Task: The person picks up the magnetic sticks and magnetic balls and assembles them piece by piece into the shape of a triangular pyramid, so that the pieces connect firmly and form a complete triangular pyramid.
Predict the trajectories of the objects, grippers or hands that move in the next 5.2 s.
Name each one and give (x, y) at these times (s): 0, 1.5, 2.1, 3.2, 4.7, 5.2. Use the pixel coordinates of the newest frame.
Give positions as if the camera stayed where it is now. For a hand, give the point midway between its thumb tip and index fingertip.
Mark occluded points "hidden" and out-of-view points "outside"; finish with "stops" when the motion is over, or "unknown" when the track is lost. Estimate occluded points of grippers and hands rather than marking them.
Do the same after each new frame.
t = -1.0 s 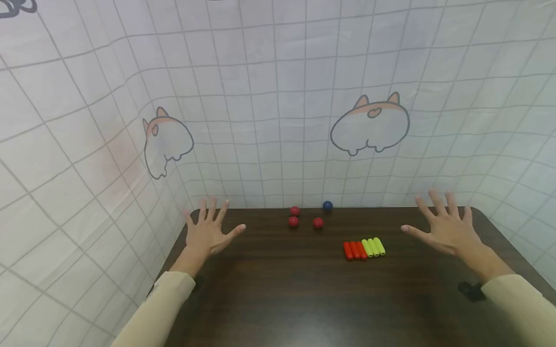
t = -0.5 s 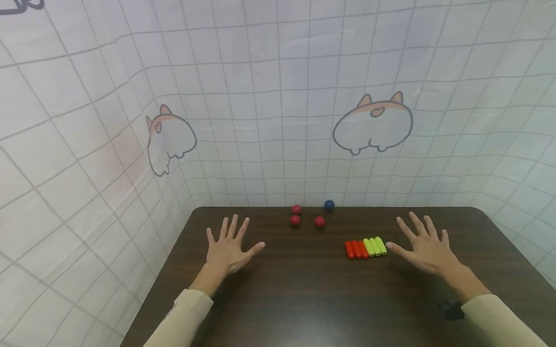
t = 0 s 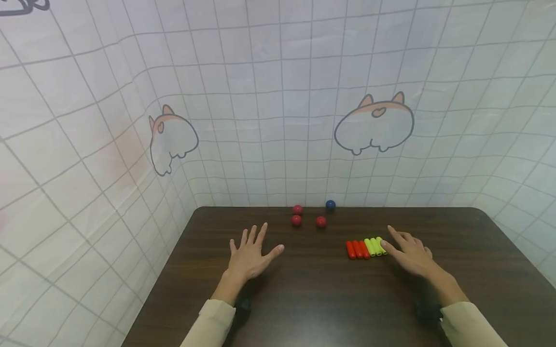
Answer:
red magnetic ball: (296, 221) (296, 221) (298, 220) (301, 228) (311, 244) (308, 250)
yellow magnetic stick: (381, 246) (388, 244) (385, 237) (356, 237) (328, 247) (324, 250)
left hand: (273, 232) (294, 218) (298, 216) (302, 227) (312, 243) (312, 248)
right hand: (380, 232) (384, 241) (380, 235) (352, 236) (328, 245) (325, 248)

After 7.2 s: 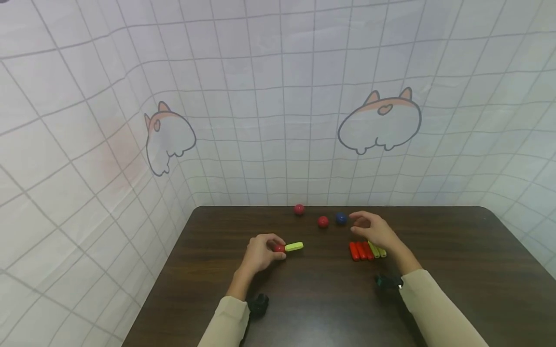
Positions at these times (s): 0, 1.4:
right hand: (347, 221) (335, 223)

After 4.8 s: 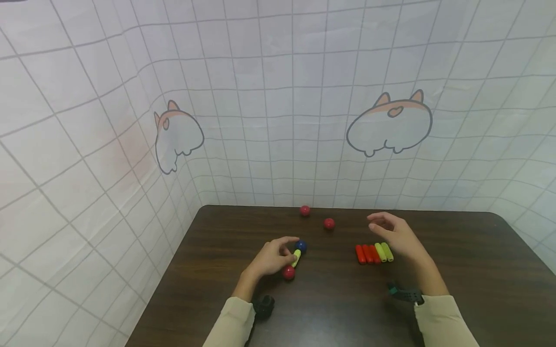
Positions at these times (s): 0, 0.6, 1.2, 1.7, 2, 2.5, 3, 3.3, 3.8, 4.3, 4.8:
yellow magnetic stick: (387, 252) (387, 252) (388, 252) (388, 250) (392, 249) (395, 247) (385, 242) (370, 243) (330, 257) (317, 259) (309, 254)
right hand: (364, 221) (378, 241) (382, 245) (382, 244) (385, 244) (387, 240) (378, 235) (364, 237) (327, 251) (316, 255) (308, 251)

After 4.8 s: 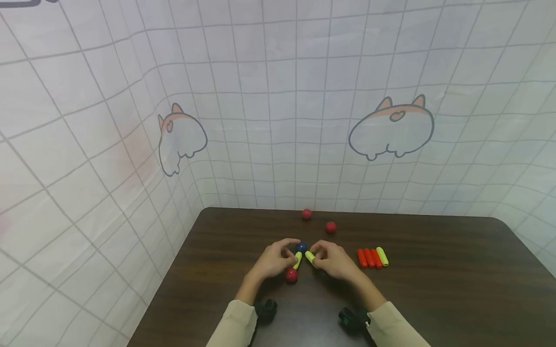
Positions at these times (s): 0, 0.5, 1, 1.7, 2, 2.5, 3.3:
red magnetic ball: (291, 276) (292, 277) (312, 290) stops
blue magnetic ball: (301, 248) (303, 249) (300, 260) (296, 258) stops
yellow magnetic stick: (297, 260) (298, 261) (306, 274) stops
right hand: (310, 254) (310, 256) (313, 257) (327, 236) (334, 229) (327, 219) (324, 233)

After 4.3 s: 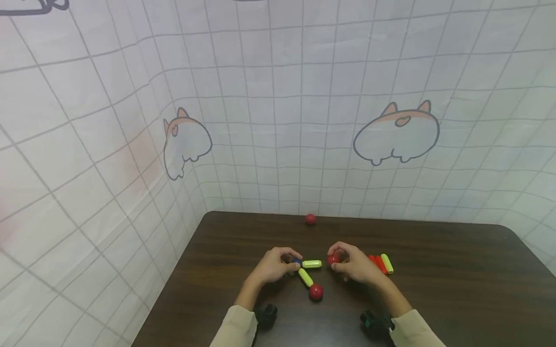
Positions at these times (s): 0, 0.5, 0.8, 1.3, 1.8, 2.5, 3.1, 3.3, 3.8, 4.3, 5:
red magnetic ball: (315, 292) (315, 292) (315, 292) (317, 289) (322, 278) stops
red magnetic ball: (333, 260) (330, 262) (327, 264) (326, 262) (318, 251) stops
yellow magnetic stick: (387, 263) (387, 263) (387, 263) (387, 263) (387, 263) (387, 263) (390, 263) (391, 262) (394, 256) (379, 249) (348, 258)
right hand: (327, 257) (325, 259) (324, 259) (329, 253) (359, 234) (383, 254) (384, 255) (385, 255) (388, 251) (373, 243) (343, 252)

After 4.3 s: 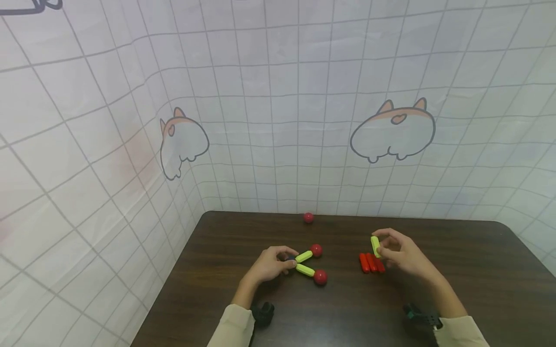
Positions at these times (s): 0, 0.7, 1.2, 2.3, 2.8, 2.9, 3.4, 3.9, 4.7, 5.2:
red magnetic ball: (321, 277) (321, 277) (321, 277) (321, 277) (321, 277) (321, 277) (322, 278) (324, 270) stops
yellow magnetic stick: (376, 247) (346, 256) (326, 258) (319, 260) (318, 261) (318, 261) (318, 262) (317, 256) stops
right hand: (370, 240) (341, 250) (323, 252) (316, 252) (317, 256) (317, 256) (318, 258) (321, 258) (335, 246) (367, 236)

